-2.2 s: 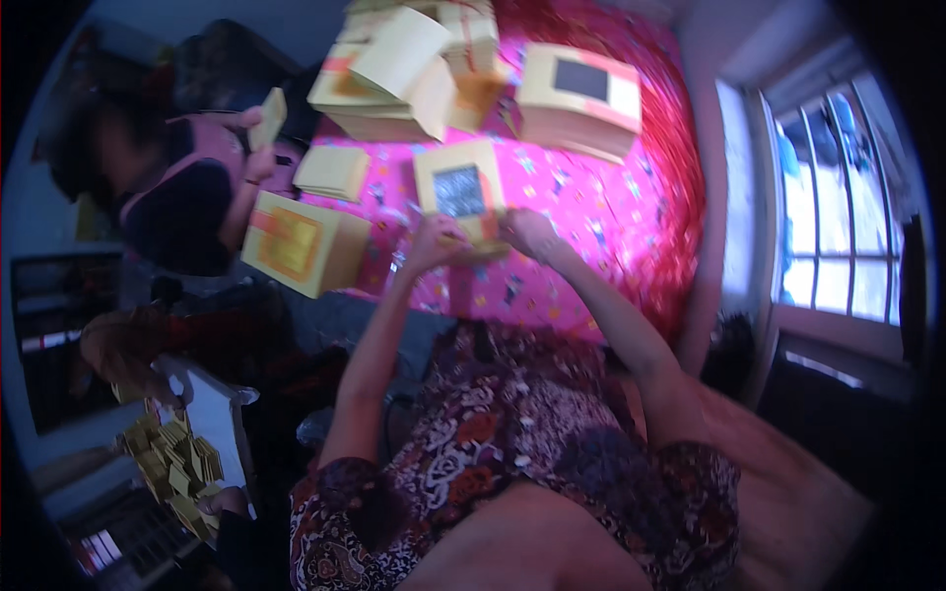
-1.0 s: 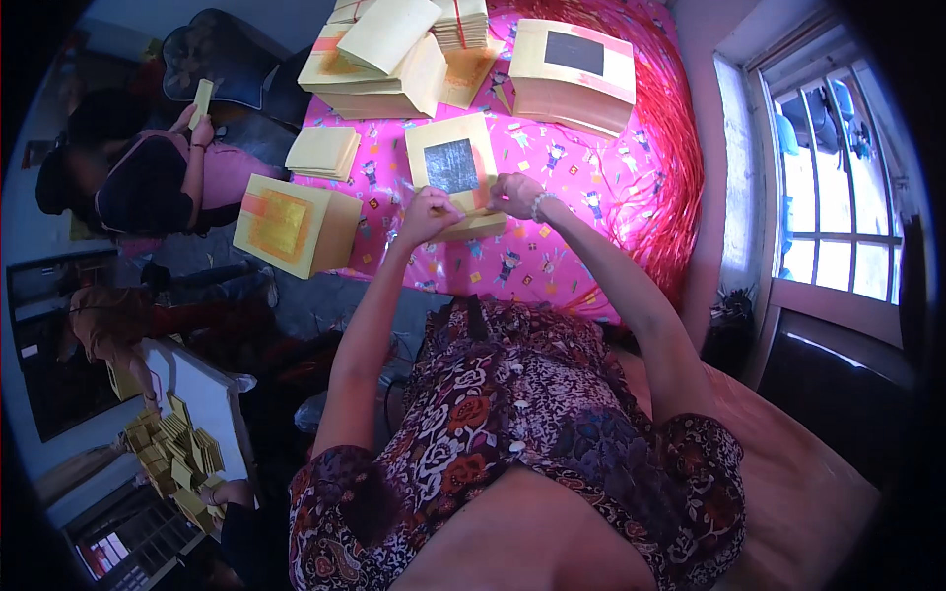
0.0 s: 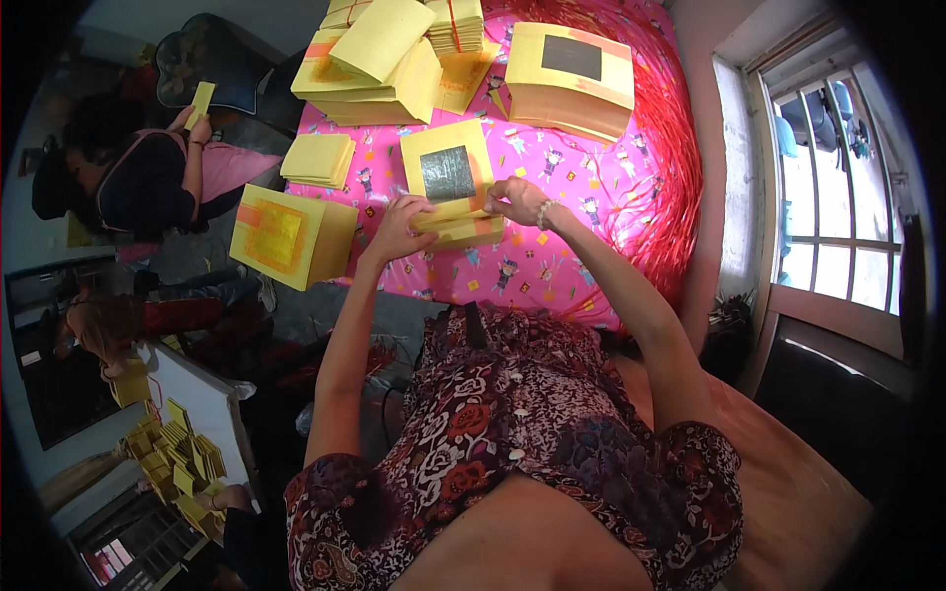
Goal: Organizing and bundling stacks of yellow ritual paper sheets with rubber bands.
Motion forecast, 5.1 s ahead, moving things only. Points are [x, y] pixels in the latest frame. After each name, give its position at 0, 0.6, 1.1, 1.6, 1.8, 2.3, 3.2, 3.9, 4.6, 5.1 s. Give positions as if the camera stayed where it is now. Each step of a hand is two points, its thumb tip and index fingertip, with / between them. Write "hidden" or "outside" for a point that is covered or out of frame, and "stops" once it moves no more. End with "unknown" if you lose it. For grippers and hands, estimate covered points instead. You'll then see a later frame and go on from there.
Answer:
yellow silver-foil paper sheets: [448, 174] [446, 164] [449, 160] [448, 163] [448, 164] [449, 164] [446, 160] [446, 154] [459, 162] [448, 156]
left hand: [433, 235]/[434, 212] [420, 190]/[417, 187] [423, 183]/[408, 192] [424, 188]/[415, 187] [424, 189]/[414, 183] [425, 190]/[410, 180] [430, 188]/[422, 181] [456, 185]/[433, 180] [465, 190]/[441, 182] [455, 185]/[431, 173]
right hand: [490, 208]/[495, 204] [486, 206]/[487, 175] [485, 174]/[500, 182] [484, 174]/[498, 181] [485, 175]/[499, 182] [484, 174]/[498, 181] [481, 173]/[492, 169] [469, 185]/[477, 178] [489, 189]/[496, 185] [468, 186]/[475, 180]

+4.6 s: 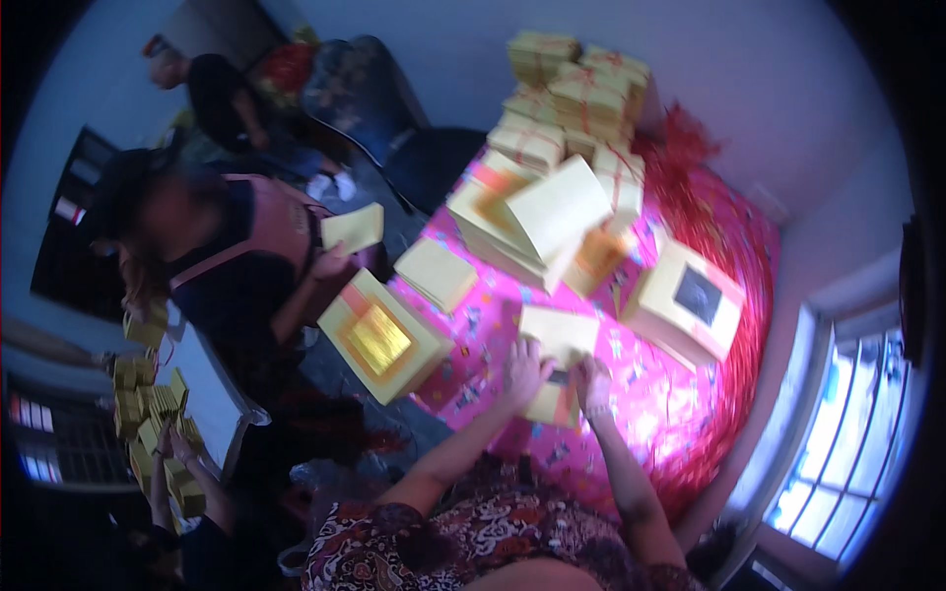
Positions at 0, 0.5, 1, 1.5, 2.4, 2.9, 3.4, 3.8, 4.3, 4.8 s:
yellow silver-foil paper sheets: [559, 335] [558, 331] [559, 334] [556, 333] [622, 392] [631, 405] stops
left hand: [552, 359]/[535, 344] [546, 353]/[530, 334] [524, 334]/[518, 331] [510, 327]/[506, 325] [534, 412]/[539, 388] stops
right hand: [573, 367]/[580, 367] [557, 359]/[565, 356] [558, 362]/[566, 350] [561, 353]/[569, 339] [634, 401]/[649, 396] [560, 416]/[569, 398] [566, 405]/[571, 402] stops

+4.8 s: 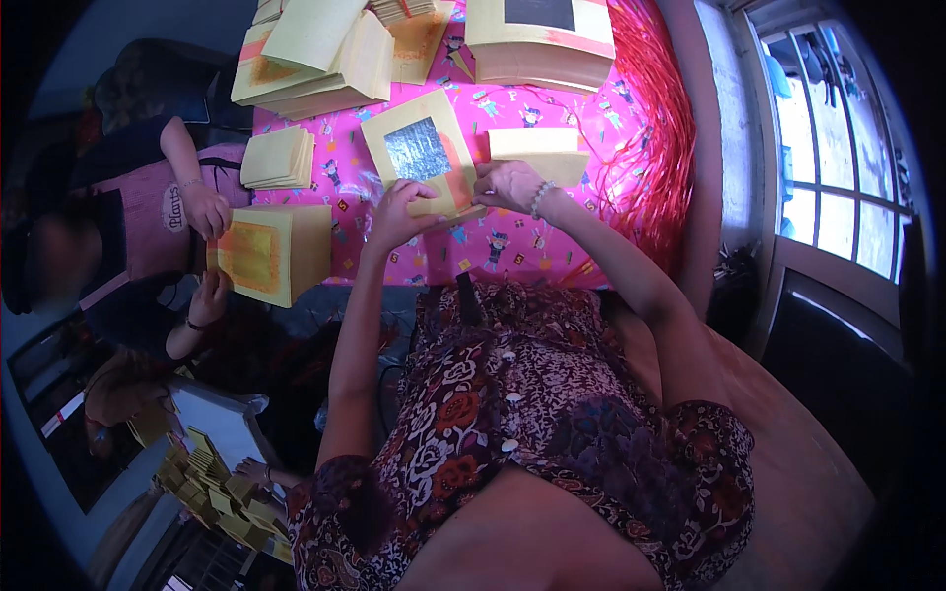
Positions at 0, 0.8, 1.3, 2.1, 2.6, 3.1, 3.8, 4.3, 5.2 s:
yellow silver-foil paper sheets: [420, 154] [411, 143] [414, 141] [416, 140] [416, 140] [415, 136] stops
left hand: [442, 220]/[432, 196] [387, 169]/[386, 164] [392, 166]/[372, 154] [389, 161]/[368, 155] [390, 158]/[383, 158] [421, 157]/[393, 153] [423, 165]/[391, 155] [422, 163]/[388, 153] [382, 158]/[363, 163]
right hand: [479, 204]/[487, 198] [453, 156]/[461, 134] [451, 147]/[475, 148] [452, 143]/[474, 146] [451, 142]/[473, 147] [448, 139]/[470, 139] [443, 160]/[454, 153] [441, 160]/[455, 153] [438, 160]/[444, 150]

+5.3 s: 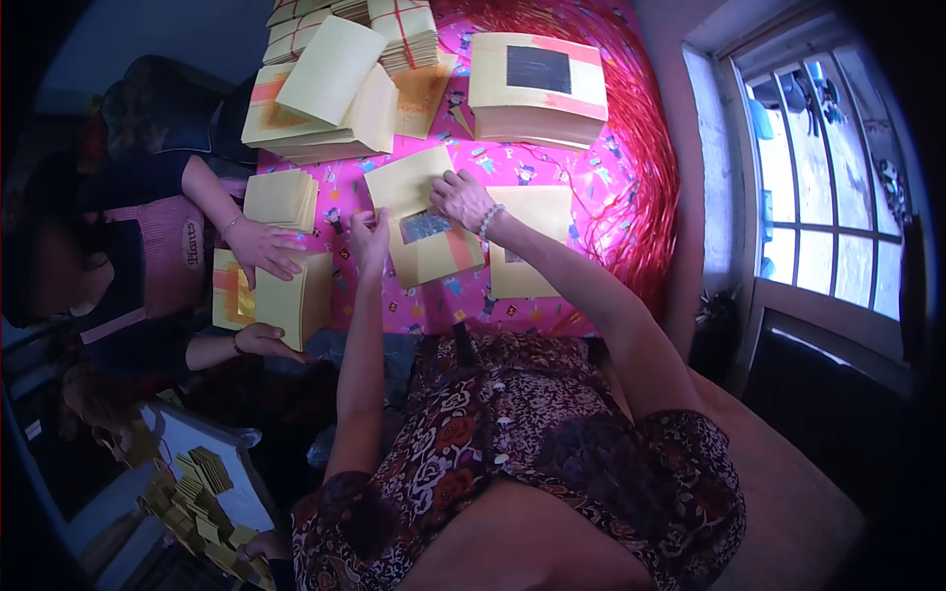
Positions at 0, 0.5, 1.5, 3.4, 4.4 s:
yellow silver-foil paper sheets: [409, 182] [472, 188] [626, 212] [525, 211] [529, 208]
left hand: [386, 209]/[374, 213] [431, 215]/[418, 204] [500, 252]/[508, 248] [511, 243]/[516, 212] [514, 238]/[519, 220]
right hand: [437, 209]/[444, 202] [510, 186]/[510, 178] [638, 236]/[633, 225] [548, 220]/[559, 221] [530, 230]/[543, 217]

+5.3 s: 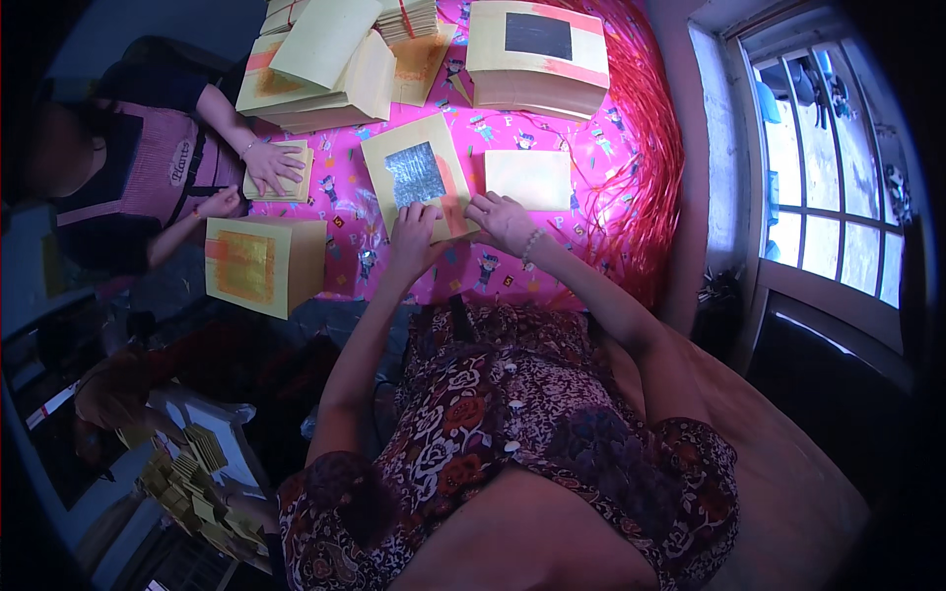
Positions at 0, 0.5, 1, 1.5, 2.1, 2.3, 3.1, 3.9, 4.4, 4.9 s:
yellow silver-foil paper sheets: [418, 177] [417, 176] [418, 176] [413, 175] [409, 170] [409, 162] [411, 159] stops
left hand: [449, 244]/[439, 215] [446, 243]/[436, 215] [447, 243]/[437, 216] [442, 242]/[433, 215] [386, 200]/[382, 192] [386, 190]/[384, 185] [385, 178]/[368, 171] [389, 173]/[380, 172] [414, 178]/[388, 173] [415, 185]/[385, 172]
right hand: [473, 239]/[471, 216] [472, 228]/[475, 223] [471, 226]/[474, 221] [464, 221]/[467, 213] [457, 202]/[462, 177] [450, 177]/[459, 170] [448, 158]/[467, 161] [445, 154]/[464, 159] [436, 156]/[451, 141] [436, 183]/[440, 173]

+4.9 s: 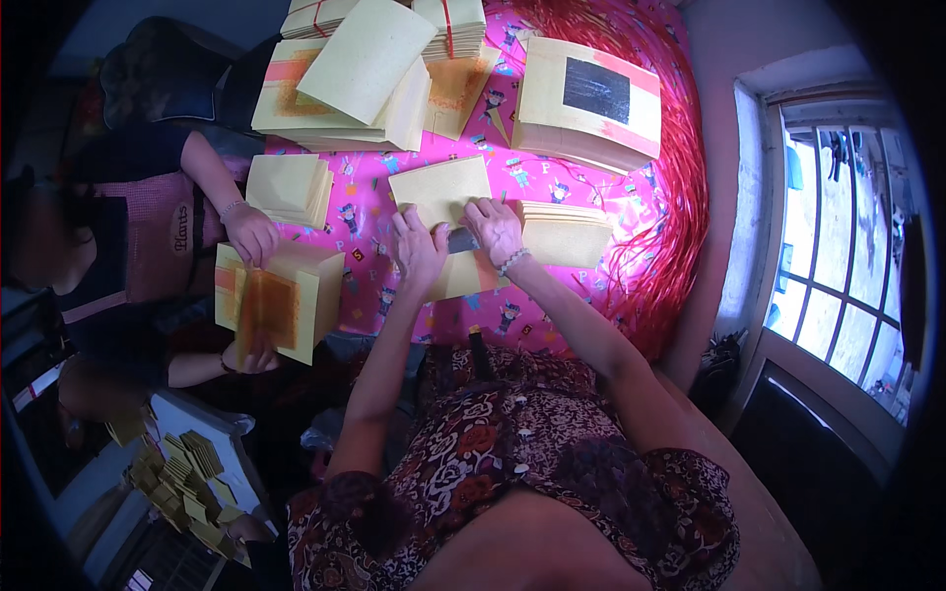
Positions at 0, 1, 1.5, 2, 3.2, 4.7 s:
yellow silver-foil paper sheets: [440, 192] [439, 188] [439, 187] [459, 189] [545, 225] [555, 232]
left hand: [443, 224]/[413, 207] [432, 227]/[410, 203] [408, 210]/[383, 209] [412, 215]/[408, 208] [525, 212]/[500, 185] [483, 264]/[470, 233]
right hand: [465, 224]/[471, 215] [459, 219]/[471, 210] [462, 219]/[464, 214] [504, 198]/[537, 167] [571, 234]/[572, 233] [568, 240]/[577, 227]

